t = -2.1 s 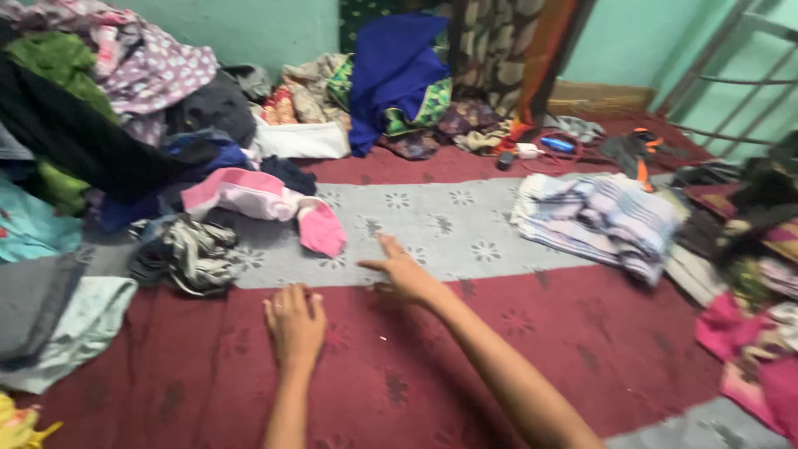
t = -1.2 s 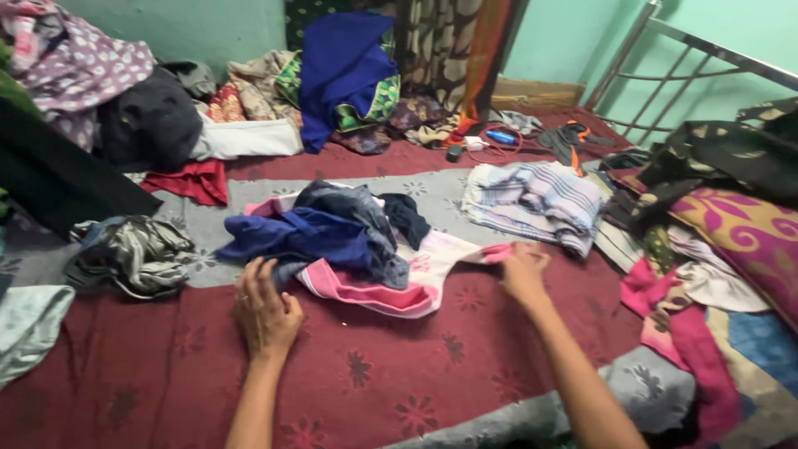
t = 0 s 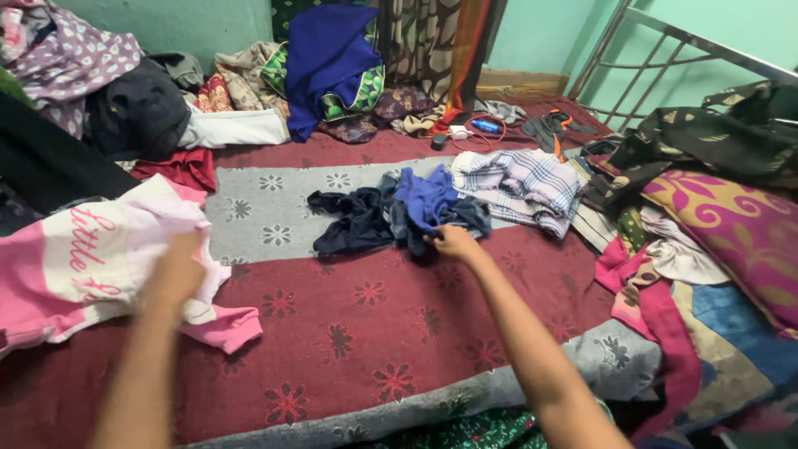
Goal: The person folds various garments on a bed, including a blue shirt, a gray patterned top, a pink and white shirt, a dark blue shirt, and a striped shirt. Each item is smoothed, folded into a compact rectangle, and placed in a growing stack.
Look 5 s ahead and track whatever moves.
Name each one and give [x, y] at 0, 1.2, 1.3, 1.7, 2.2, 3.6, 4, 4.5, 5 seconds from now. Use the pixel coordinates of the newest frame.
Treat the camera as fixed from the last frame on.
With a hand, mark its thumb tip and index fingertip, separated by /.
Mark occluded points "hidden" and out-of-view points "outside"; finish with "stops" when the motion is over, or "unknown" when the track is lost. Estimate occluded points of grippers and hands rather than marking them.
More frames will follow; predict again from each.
small royal blue shorts: [426, 197] [414, 216] [394, 220] [332, 188] [331, 293] [325, 252] [318, 280] [323, 282] [320, 276]
left hand: [196, 259]/[200, 231] [371, 227]/[365, 209] [328, 218]/[334, 206] [253, 234]/[273, 217] [305, 279]/[301, 271] [267, 305]/[276, 294] [278, 358]/[284, 331] [322, 296]/[301, 261] [340, 300]/[295, 258]
right hand: [420, 237]/[425, 233] [465, 127]/[452, 137] [466, 128]/[455, 132] [430, 207]/[418, 197] [383, 268]/[369, 253] [400, 281]/[392, 267] [419, 315]/[398, 310] [314, 289]/[319, 258] [354, 249]/[365, 224]

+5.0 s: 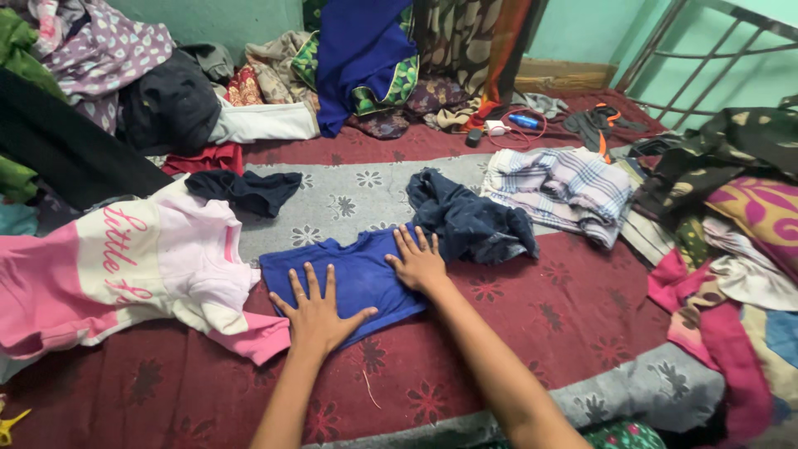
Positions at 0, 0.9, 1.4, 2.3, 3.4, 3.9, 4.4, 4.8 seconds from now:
small royal blue shorts: [349, 281] [356, 284] [370, 282] [406, 273] [400, 274] [400, 288] [396, 271] [391, 278]
left hand: [372, 311]/[326, 264] [296, 272]/[259, 263] [319, 235]/[315, 223] [396, 259]/[393, 231] [373, 326]/[389, 293] [380, 326]/[391, 302] [365, 263]/[357, 270] [359, 279]/[355, 272]
right hand: [386, 254]/[398, 227] [311, 373]/[324, 318] [315, 340]/[308, 329] [440, 292]/[436, 280] [444, 298]/[433, 277] [443, 338]/[418, 311] [422, 261]/[424, 266] [418, 264]/[420, 266]

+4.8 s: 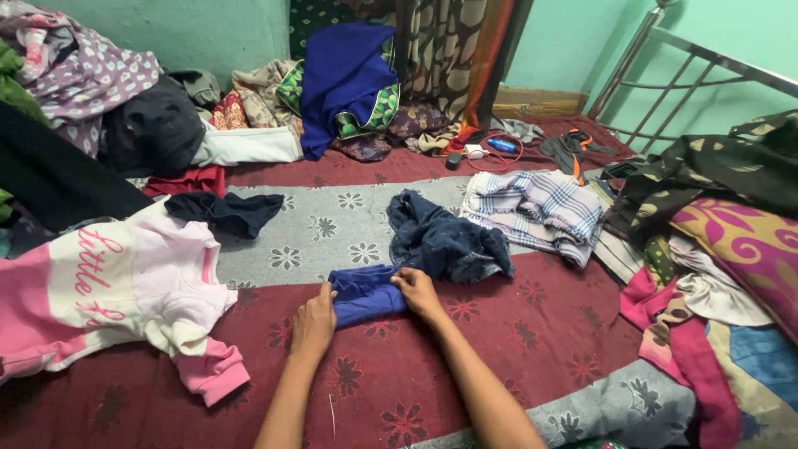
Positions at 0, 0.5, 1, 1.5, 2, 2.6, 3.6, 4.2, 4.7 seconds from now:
small royal blue shorts: [365, 293] [372, 286] [368, 280] [366, 287] [367, 286] [498, 259] [604, 300] stops
gray-blue patterned shirt: [446, 241] [446, 241] [446, 241] [446, 241] [446, 241] [446, 241] [464, 234] [401, 311] [470, 181]
left hand: [333, 294]/[329, 287] [357, 304]/[354, 297] [349, 310]/[346, 298] [329, 292]/[339, 290] [319, 290]/[315, 281] [366, 309]/[345, 274] [454, 313]/[440, 280] [385, 265]/[381, 263] [381, 166]/[395, 153]
right hand: [393, 278]/[394, 280] [368, 295]/[358, 281] [352, 308]/[346, 279] [347, 326]/[346, 279] [346, 323]/[347, 277] [507, 255]/[505, 246] [498, 248]/[494, 234] [468, 252]/[460, 244] [380, 69]/[373, 24]

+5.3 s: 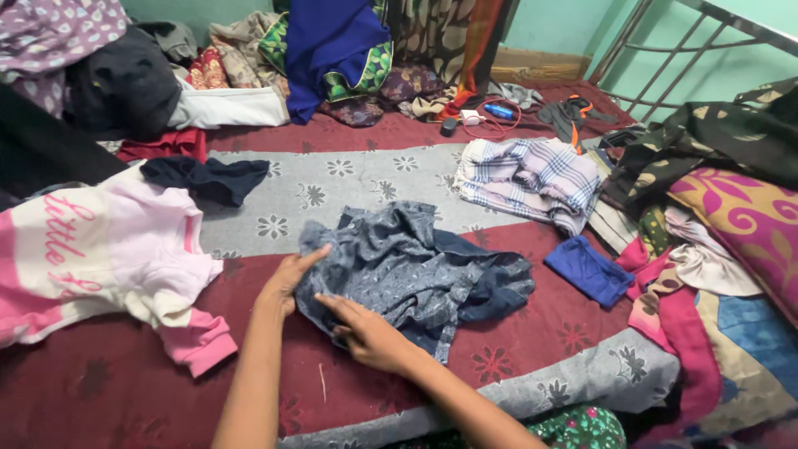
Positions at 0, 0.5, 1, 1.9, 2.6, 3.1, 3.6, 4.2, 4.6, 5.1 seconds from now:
gray-blue patterned shirt: [405, 274] [421, 273] [400, 271] [396, 245] [368, 272] [396, 289] [328, 260] [316, 284] [308, 265] [339, 265]
left hand: [326, 254]/[330, 254] [395, 247]/[386, 213] [318, 187]/[297, 177] [305, 246]/[306, 239] [387, 216]/[385, 198] [439, 249]/[425, 248] [234, 214]/[235, 226] [252, 267]/[225, 257] [217, 201]/[197, 193] [298, 204]/[284, 161]
right hand: [338, 331]/[317, 295] [372, 241]/[367, 222] [366, 226]/[346, 224] [466, 127]/[486, 85] [343, 236]/[337, 216] [327, 220]/[301, 205] [522, 218]/[476, 195] [325, 261]/[318, 239] [403, 261]/[396, 253] [334, 308]/[350, 291]

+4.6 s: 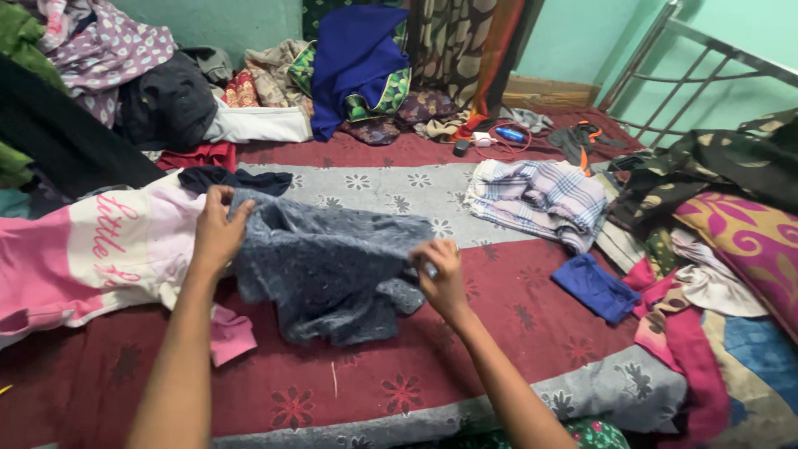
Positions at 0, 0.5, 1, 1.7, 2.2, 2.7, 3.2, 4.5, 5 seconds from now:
gray-blue patterned shirt: [330, 266] [358, 262] [330, 261] [352, 233] [315, 215] [318, 239] [325, 241] [317, 249] [316, 249]
left hand: [250, 205]/[232, 197] [325, 208]/[314, 169] [252, 211]/[263, 174] [249, 160]/[236, 150] [267, 87]/[307, 64] [273, 155]/[334, 147] [294, 155]/[344, 147] [280, 161]/[319, 151] [305, 140]/[312, 139]
right hand: [418, 267]/[412, 259] [353, 306]/[369, 290] [375, 302]/[365, 296] [431, 197]/[421, 191] [389, 261]/[365, 243] [352, 231]/[360, 212] [355, 239]/[353, 217] [369, 239]/[369, 226] [360, 255]/[365, 244]

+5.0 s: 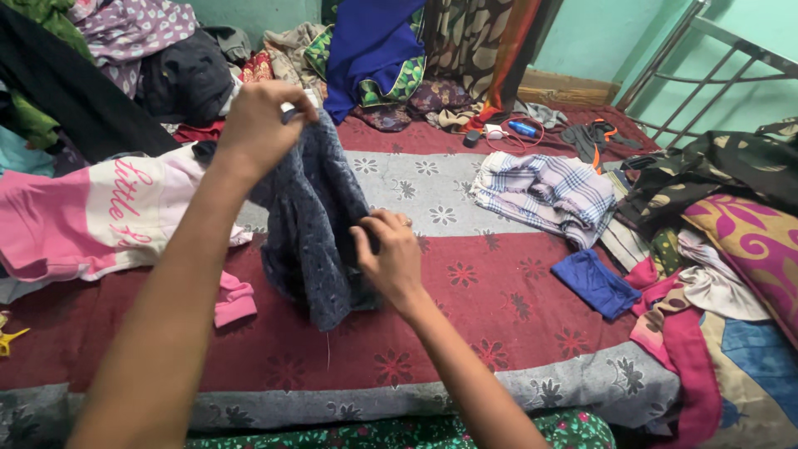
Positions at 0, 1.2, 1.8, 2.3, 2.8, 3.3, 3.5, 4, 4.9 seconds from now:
gray-blue patterned shirt: [314, 222] [329, 235] [323, 224] [352, 135] [397, 155] [426, 98] [377, 195] [330, 240] [336, 229]
left hand: [308, 114]/[314, 113] [314, 160]/[324, 161] [304, 129]/[305, 127] [235, 19]/[269, 14] outside [338, 33]/[345, 30] [256, 139]/[255, 141] [233, 195]/[239, 190] [250, 201]/[246, 191]
right hand: [356, 230]/[362, 221] [387, 230]/[375, 221] [359, 246]/[363, 235] [436, 134]/[433, 127] [484, 128]/[478, 114] [503, 152]/[492, 138] [354, 252]/[354, 250] [344, 246]/[335, 234] [435, 184]/[436, 183]

